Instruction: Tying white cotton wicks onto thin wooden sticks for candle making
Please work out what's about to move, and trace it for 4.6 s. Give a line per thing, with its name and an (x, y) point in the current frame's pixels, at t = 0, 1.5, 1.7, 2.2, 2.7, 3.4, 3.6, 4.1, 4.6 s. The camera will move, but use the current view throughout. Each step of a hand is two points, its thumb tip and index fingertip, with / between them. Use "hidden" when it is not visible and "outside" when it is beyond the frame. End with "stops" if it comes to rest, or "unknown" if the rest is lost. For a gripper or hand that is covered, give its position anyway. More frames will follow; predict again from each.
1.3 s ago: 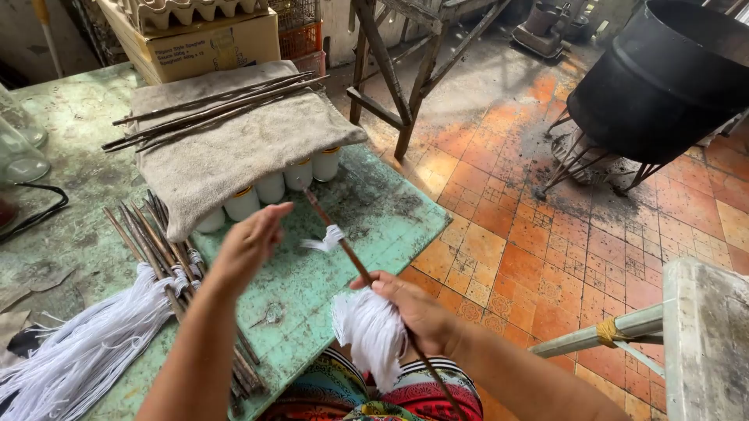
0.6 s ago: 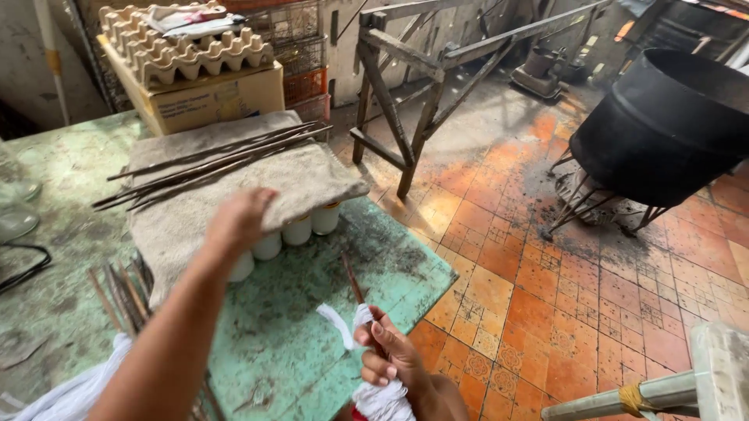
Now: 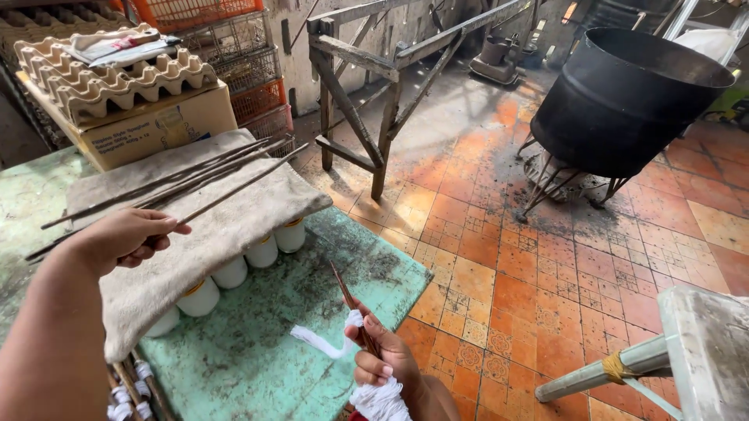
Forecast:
dark wooden working stick: (370, 344) (375, 420) (416, 409) outside (387, 398) outside (321, 374) (338, 308) (359, 297)
large bundle of white wicks: (380, 402) outside outside outside outside outside outside (334, 357) (363, 355)
thin brown wooden stick: (187, 219) outside outside (221, 393) outside outside outside outside (207, 395)
small bunch of white wicks: (328, 340) outside outside (246, 373) outside outside stops
left hand: (175, 222)/(189, 235) (336, 399)/(334, 366) outside (228, 388)/(238, 355) outside (247, 325)/(271, 336) (142, 291)/(176, 303) (264, 341)/(276, 295) (227, 381)/(216, 372)
right hand: (370, 320)/(347, 298) (360, 364)/(328, 375) (402, 340)/(368, 331) (336, 401)/(334, 338) (376, 350)/(358, 319) (291, 380)/(292, 379) (342, 407)/(335, 322) (338, 327)/(338, 319) (359, 316)/(344, 279)

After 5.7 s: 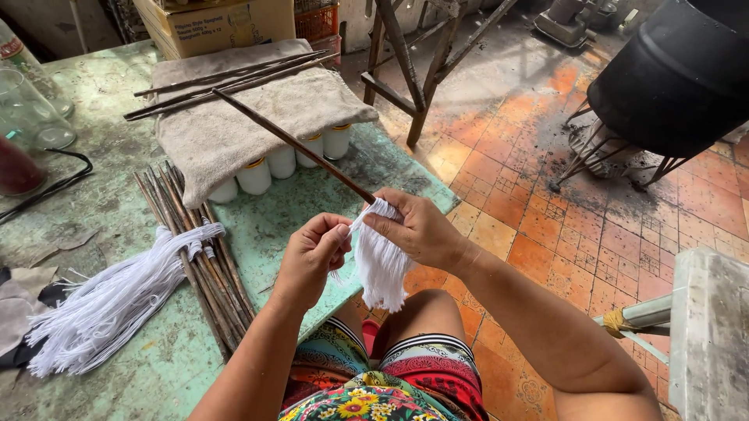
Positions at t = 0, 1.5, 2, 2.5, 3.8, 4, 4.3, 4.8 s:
dark wooden working stick: (372, 201) (377, 206) (373, 213) (370, 200) (371, 201) (364, 206) (369, 201) (359, 210)
large bundle of white wicks: (382, 257) (384, 265) (387, 271) (376, 264) (379, 264) (381, 267) (381, 265) (381, 273)
small bunch of white wicks: hidden hidden (328, 227) (337, 207) (334, 201) (323, 196) (337, 204) (323, 211)
left hand: (343, 228)/(353, 226) (366, 239)/(363, 239) (321, 199)/(325, 198) (369, 230)/(364, 225) (344, 211)/(349, 214) (329, 198)/(341, 206) (360, 223)/(360, 221) (370, 240)/(362, 225)
right hand: (370, 213)/(366, 212) (374, 228)/(371, 227) (369, 235)/(373, 238) (362, 215)/(367, 224) (367, 220)/(370, 225) (361, 224)/(366, 229) (367, 220)/(370, 224) (374, 233)/(373, 213)

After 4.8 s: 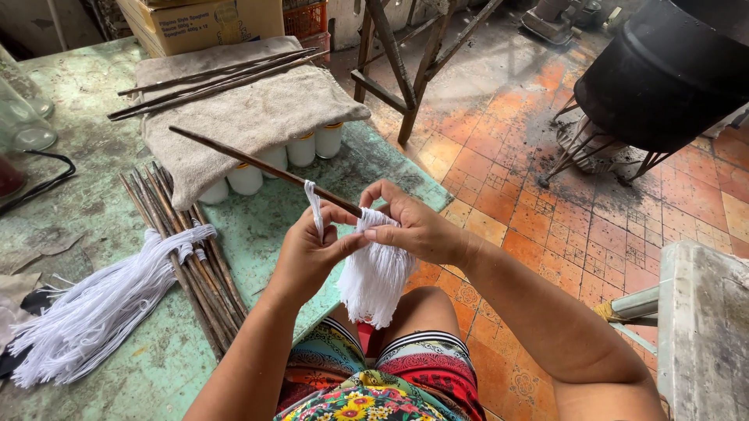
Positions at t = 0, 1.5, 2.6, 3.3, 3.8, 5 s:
dark wooden working stick: (351, 209) (365, 190) (357, 200) (357, 206) (358, 201) (368, 193)
small bunch of white wicks: (315, 210) (326, 202) (323, 203) (309, 203) (311, 200) (334, 202)
left hand: (363, 239)/(355, 224) (335, 205)/(339, 207) (363, 236)/(350, 214) (307, 188)/(326, 196) (320, 196)/(331, 205) (353, 221)/(352, 216)
right hand: (367, 232)/(366, 212) (361, 213)/(362, 215) (363, 216)/(364, 214) (357, 227)/(360, 227) (368, 219)/(367, 210) (366, 222)/(363, 215)

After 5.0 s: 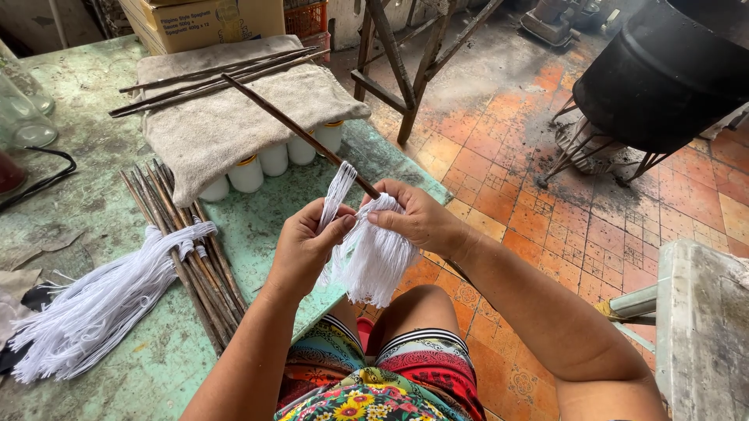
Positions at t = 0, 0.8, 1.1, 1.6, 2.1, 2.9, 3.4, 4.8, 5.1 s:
dark wooden working stick: (369, 189) (370, 185) (371, 185) (373, 187) (373, 187) (369, 199) (369, 194) (376, 242) (351, 264)
large bundle of white wicks: (377, 253) (377, 255) (377, 252) (380, 255) (380, 263) (385, 264) (385, 269) (375, 300) (354, 311)
small bunch of white wicks: (335, 199) (338, 198) (342, 199) (345, 199) (347, 198) (317, 191) (325, 197) (289, 213) (317, 236)
left hand: (354, 217)/(352, 212) (360, 219)/(352, 204) (361, 216)/(356, 209) (359, 213)/(357, 212) (369, 206)/(364, 210) (315, 185)/(320, 190) (347, 208)/(344, 209) (246, 241)/(243, 246) (288, 164)/(316, 176)
right hand: (367, 218)/(364, 211) (368, 207)/(365, 201) (368, 208)/(366, 203) (363, 207)/(362, 208) (365, 211)/(361, 208) (370, 224)/(369, 223) (372, 215)/(370, 217) (384, 243)/(371, 264) (354, 265)/(347, 278)

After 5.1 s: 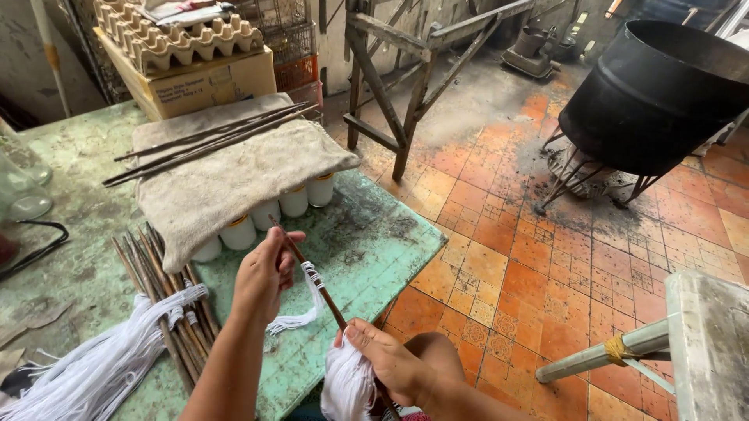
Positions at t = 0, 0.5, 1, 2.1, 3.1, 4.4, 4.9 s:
dark wooden working stick: (344, 327) (362, 309) (382, 283) (373, 341) (377, 340) (348, 357) (397, 330)
large bundle of white wicks: (349, 381) (370, 366) (381, 328) (376, 420) (382, 417) outside (399, 388)
thin pale wooden stick: hidden (215, 140) (218, 149) (181, 173) (195, 186) (255, 309) outside
small bunch of white wicks: (307, 302) (338, 269) (344, 274) (341, 339) (345, 335) (291, 280) outside
left hand: (275, 229)/(304, 237) (336, 270)/(354, 260) (198, 165)/(200, 160) (236, 200)/(237, 195) (251, 217)/(254, 211) (265, 316)/(270, 289) outside
right hand: (347, 329)/(340, 345) (343, 286)/(338, 295) (380, 272)/(368, 242) (368, 315)/(322, 285) (365, 306)/(322, 291) (333, 324)/(325, 279) (392, 283)/(376, 258)

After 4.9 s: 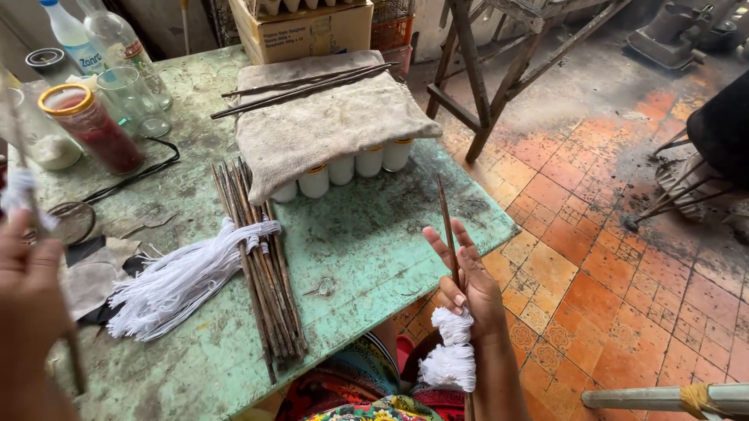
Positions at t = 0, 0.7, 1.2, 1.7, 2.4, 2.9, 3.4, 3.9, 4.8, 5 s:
dark wooden working stick: (459, 298) (377, 316) (393, 245) (406, 240) (410, 246) (408, 229) stops
large bundle of white wicks: (449, 351) (391, 360) (399, 294) (394, 298) (408, 310) (412, 299) (419, 304) stops
thin pale wooden stick: (42, 234) (269, 264) stops
small bunch of white wicks: (23, 196) (212, 251) stops
left hand: (56, 239)/(32, 211) (335, 221)/(351, 237) (356, 206)/(371, 214) (386, 258)/(390, 254) (375, 226)/(379, 232) (403, 264)/(401, 257) (389, 239)/(393, 241) (387, 240)/(394, 242) stops
right hand: (464, 252)/(452, 225) (360, 266)/(361, 266) (399, 278)/(402, 233) (402, 263)/(401, 254) (403, 265)/(407, 268) (407, 259)/(412, 260) (415, 258)/(418, 261) (416, 258)/(415, 259) (409, 255)/(408, 256) (410, 256)/(410, 257)

